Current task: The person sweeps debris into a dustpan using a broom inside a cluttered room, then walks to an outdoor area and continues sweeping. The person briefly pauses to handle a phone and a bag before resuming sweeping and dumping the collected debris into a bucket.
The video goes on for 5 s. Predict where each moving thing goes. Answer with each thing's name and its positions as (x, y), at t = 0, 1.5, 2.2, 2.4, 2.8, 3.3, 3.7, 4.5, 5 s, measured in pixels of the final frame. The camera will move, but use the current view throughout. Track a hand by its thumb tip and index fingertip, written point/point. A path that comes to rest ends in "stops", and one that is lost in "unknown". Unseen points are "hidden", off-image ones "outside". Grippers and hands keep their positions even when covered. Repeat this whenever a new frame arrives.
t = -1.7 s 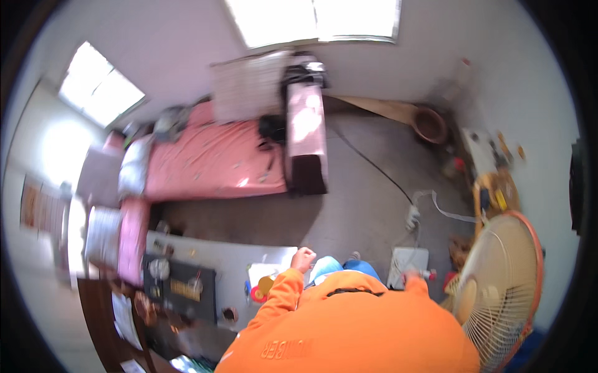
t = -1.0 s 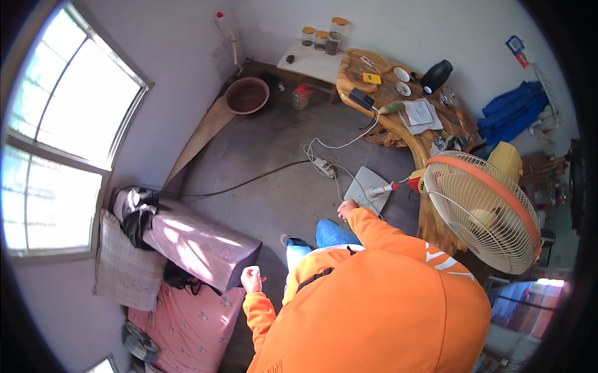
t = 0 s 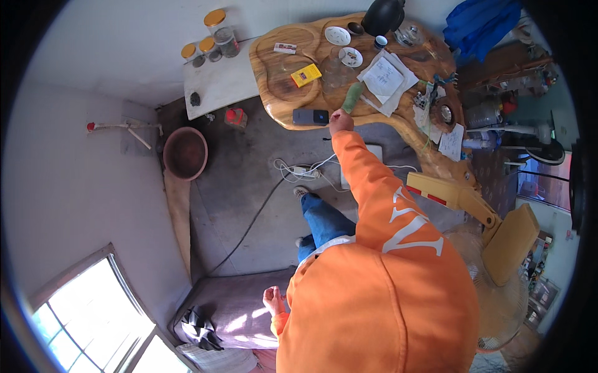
left hand: (275, 286)/(275, 289) (241, 218)/(233, 222) (286, 178)/(270, 183) (288, 152)/(277, 155) (289, 125)/(292, 112) (295, 121)/(300, 107) (297, 125)/(300, 110) (296, 132)/(303, 113) (320, 205)/(322, 198)
right hand: (333, 116)/(333, 116) (359, 240)/(358, 245) (349, 285)/(345, 289) (340, 288)/(334, 294) (319, 298)/(314, 304) (308, 305)/(304, 314) (308, 307)/(303, 317) (318, 296)/(311, 298) (336, 308)/(330, 309)

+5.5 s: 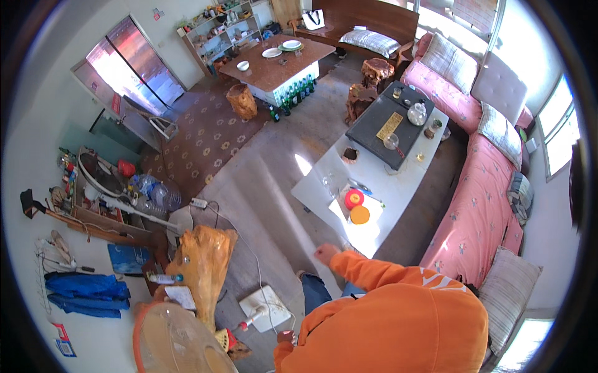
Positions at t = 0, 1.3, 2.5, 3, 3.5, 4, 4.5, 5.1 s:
left hand: (294, 331)/(293, 333) (223, 218)/(222, 221) (270, 97)/(268, 101) (299, 68)/(298, 70) (308, 65)/(308, 65) (334, 43)/(333, 45) (335, 47)/(335, 48) (313, 37)/(312, 37)
right hand: (312, 254)/(317, 256) (300, 147)/(303, 154) (345, 98)/(346, 104) (365, 88)/(365, 92) (376, 69)/(377, 72) (390, 68)/(392, 71) (387, 40)/(388, 42) (364, 35)/(364, 37)

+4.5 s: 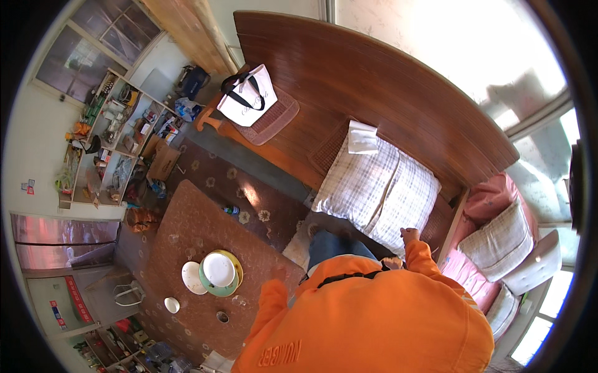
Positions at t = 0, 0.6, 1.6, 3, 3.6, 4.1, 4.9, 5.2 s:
white tote bag with black handles: (248, 96) (248, 96) (248, 95) (255, 105) (258, 111) (247, 98) (254, 96) (254, 96)
gray and black power bank with strap: hidden hidden hidden hidden hidden (248, 103) (252, 118) (265, 173)
left hand: (285, 267)/(286, 267) (237, 206)/(235, 207) (239, 113)/(232, 105) (244, 108)/(246, 109) (256, 122)/(251, 117) (245, 102)/(238, 108) (243, 100)/(249, 109) (269, 114)/(264, 116)
right hand: (401, 228)/(401, 235) (348, 200)/(349, 208) (245, 92)/(247, 93) (253, 99)/(259, 97) (244, 108)/(248, 106) (243, 108)/(245, 106) (260, 114)/(260, 121) (268, 186)/(270, 181)

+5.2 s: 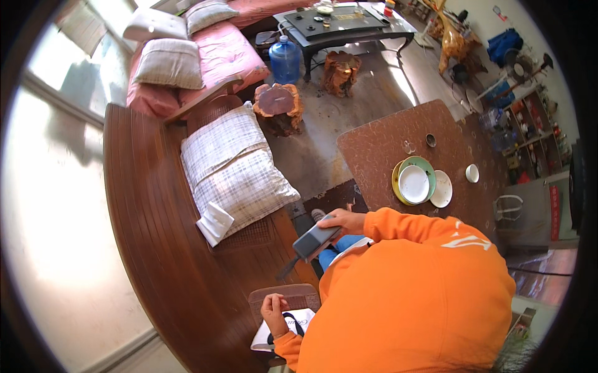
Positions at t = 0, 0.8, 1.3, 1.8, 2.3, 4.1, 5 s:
gray and black power bank with strap: (316, 239) (383, 120) (362, 64) (387, 51) (431, 31) (453, 12) outside
left hand: (275, 296)/(281, 298) (268, 223)/(266, 226) (245, 127)/(248, 126) (293, 91)/(296, 90) (343, 64)/(345, 63) (417, 26)/(418, 26) outside
right hand: (320, 223)/(316, 230) (389, 130)/(379, 138) (373, 82)/(365, 88) (395, 72)/(386, 73) (435, 46)/(428, 49) (456, 21)/(454, 22) outside

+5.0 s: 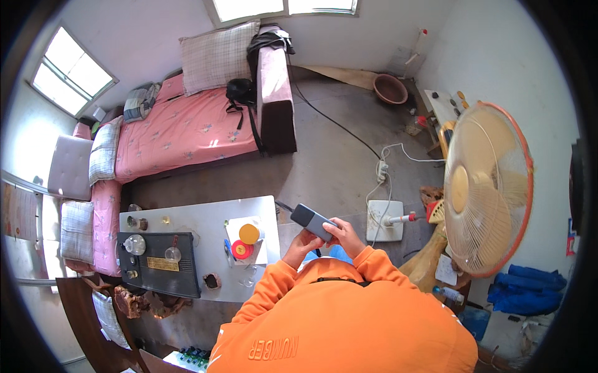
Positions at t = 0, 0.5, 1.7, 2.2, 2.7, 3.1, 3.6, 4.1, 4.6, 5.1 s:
gray and black power bank with strap: (314, 222) (277, 142) (227, 120) (221, 112) (221, 112) (221, 112) (221, 112) (221, 112) hidden hidden
left hand: (320, 240)/(321, 227) (282, 160)/(283, 156) (233, 128)/(231, 132) (234, 129)/(230, 131) (251, 155)/(251, 154) (310, 201)/(310, 205) (326, 196)/(329, 198) (346, 175)/(346, 176) (353, 150)/(351, 150) (361, 142)/(360, 145)
right hand: (326, 224)/(323, 227) (288, 155)/(290, 158) (269, 97)/(281, 94) (269, 98)/(283, 94) (269, 98)/(282, 98) (271, 99)/(284, 99) (277, 112)/(279, 113) (249, 132)/(251, 130) (240, 181)/(237, 174) (258, 208)/(255, 201)

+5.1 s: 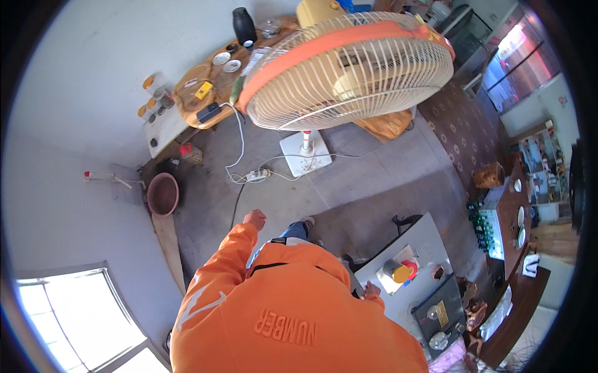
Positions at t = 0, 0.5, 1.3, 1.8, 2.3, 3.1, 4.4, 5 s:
left hand: (262, 220)/(265, 219) (223, 177)/(222, 177) (217, 121)/(212, 108) (218, 122)/(213, 109) (218, 122)/(213, 109) (218, 122)/(214, 110) (250, 206)/(248, 202) (272, 208)/(267, 203)
right hand: (370, 279)/(366, 285) (366, 269)/(364, 276) (302, 286)/(298, 295) (300, 275)/(296, 284) (292, 267)/(287, 276) (289, 270)/(284, 278) (324, 259)/(327, 266) (361, 252)/(357, 255)

